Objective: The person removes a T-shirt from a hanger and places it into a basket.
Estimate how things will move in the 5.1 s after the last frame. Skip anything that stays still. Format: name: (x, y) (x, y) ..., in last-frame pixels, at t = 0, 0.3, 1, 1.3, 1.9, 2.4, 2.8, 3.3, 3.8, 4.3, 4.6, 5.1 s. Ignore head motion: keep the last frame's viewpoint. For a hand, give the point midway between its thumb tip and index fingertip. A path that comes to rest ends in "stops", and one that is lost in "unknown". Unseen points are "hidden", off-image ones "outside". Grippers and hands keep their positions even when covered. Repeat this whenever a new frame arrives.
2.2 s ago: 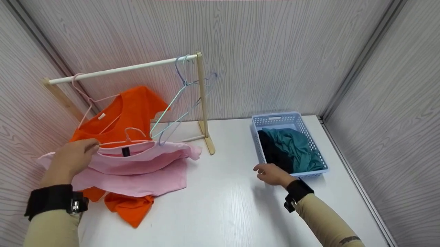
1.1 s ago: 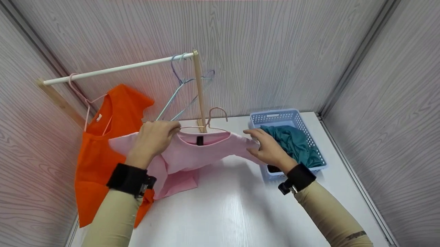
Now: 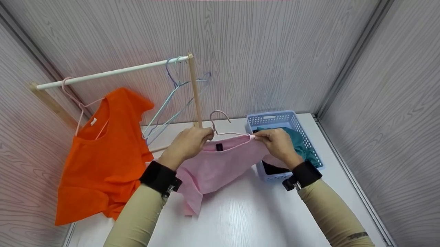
pink T-shirt: (217, 166) (215, 164) (207, 165) (208, 166) (208, 165) (205, 168) (206, 170) (209, 166) (210, 168) stops
pink hanger: (217, 134) (208, 136) (199, 135) (196, 138) (191, 137) (194, 139) (204, 142) (193, 142) (196, 143) (189, 141) (195, 140) (212, 132)
left hand: (209, 135) (200, 136) (191, 135) (188, 138) (183, 137) (187, 138) (195, 142) (187, 142) (188, 142) (182, 139) (188, 136) (207, 123)
right hand: (251, 133) (260, 133) (255, 141) (260, 141) (268, 141) (254, 142) (239, 141) (256, 140) (255, 141) (257, 142) (250, 142) (221, 145)

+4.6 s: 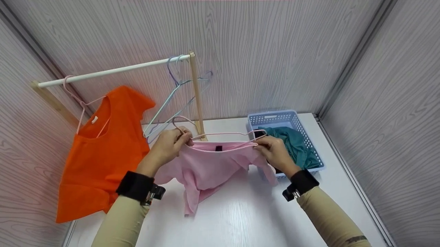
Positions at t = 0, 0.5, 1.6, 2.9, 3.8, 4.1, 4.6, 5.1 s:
pink T-shirt: (212, 167) (211, 168) (205, 184) (212, 183) stops
pink hanger: (196, 139) (213, 131) (212, 121) (166, 111) (180, 80) (183, 79) (182, 88) (174, 102)
left hand: (189, 135) (208, 122) (208, 110) (163, 98) (172, 76) (174, 76) (177, 82) (185, 126)
right hand: (251, 142) (222, 144) (204, 187) (252, 179) (252, 181) (252, 181) (248, 182) (224, 169)

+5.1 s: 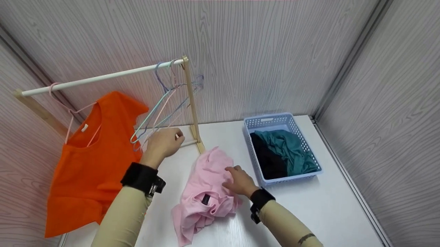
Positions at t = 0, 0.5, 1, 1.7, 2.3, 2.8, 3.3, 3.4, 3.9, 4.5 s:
pink T-shirt: (208, 190) (205, 201) (211, 205) (262, 131) (276, 146) (276, 148) (283, 153) stops
orange T-shirt: (94, 163) (94, 163) (94, 163) (94, 163) (94, 163) (94, 163) (94, 163) (94, 163) (105, 168) (115, 165)
pink hanger: (76, 119) (76, 119) (76, 119) (76, 119) (76, 119) (76, 119) (76, 119) (76, 119) (77, 120) (85, 119)
left hand: (181, 133) (181, 171) (178, 177) (176, 180) (182, 185) (179, 178) (157, 171) (137, 169) (65, 144) (83, 140)
right hand: (221, 175) (207, 203) (217, 194) (268, 125) (282, 155) (281, 156) (258, 161) (249, 166) (243, 172) (246, 176)

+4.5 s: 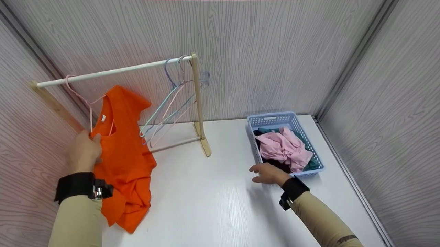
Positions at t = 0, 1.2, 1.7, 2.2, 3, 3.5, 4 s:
orange T-shirt: (124, 156) (112, 178) (123, 183) (189, 177) (199, 181) (212, 178) (213, 175)
pink hanger: (95, 112) (101, 140) (122, 154) (183, 145) (208, 148) (215, 146) (209, 146)
left hand: (93, 132) (71, 155) (96, 158) (154, 146) (179, 152) (210, 143) (203, 143)
right hand: (249, 172) (248, 177) (245, 175) (244, 145) (239, 150) (248, 143) (261, 143)

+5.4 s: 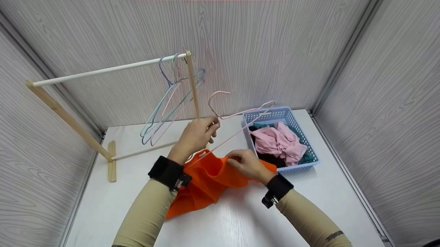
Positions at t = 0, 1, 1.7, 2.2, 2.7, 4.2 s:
orange T-shirt: (210, 180) (203, 190) (196, 196) stops
pink hanger: (223, 128) (229, 122) (161, 149) (123, 158) (102, 145) (155, 100)
left hand: (216, 124) (223, 118) (157, 142) (117, 151) (101, 131) (127, 113)
right hand: (223, 157) (207, 180) (242, 172) (242, 173) (243, 171) (239, 179)

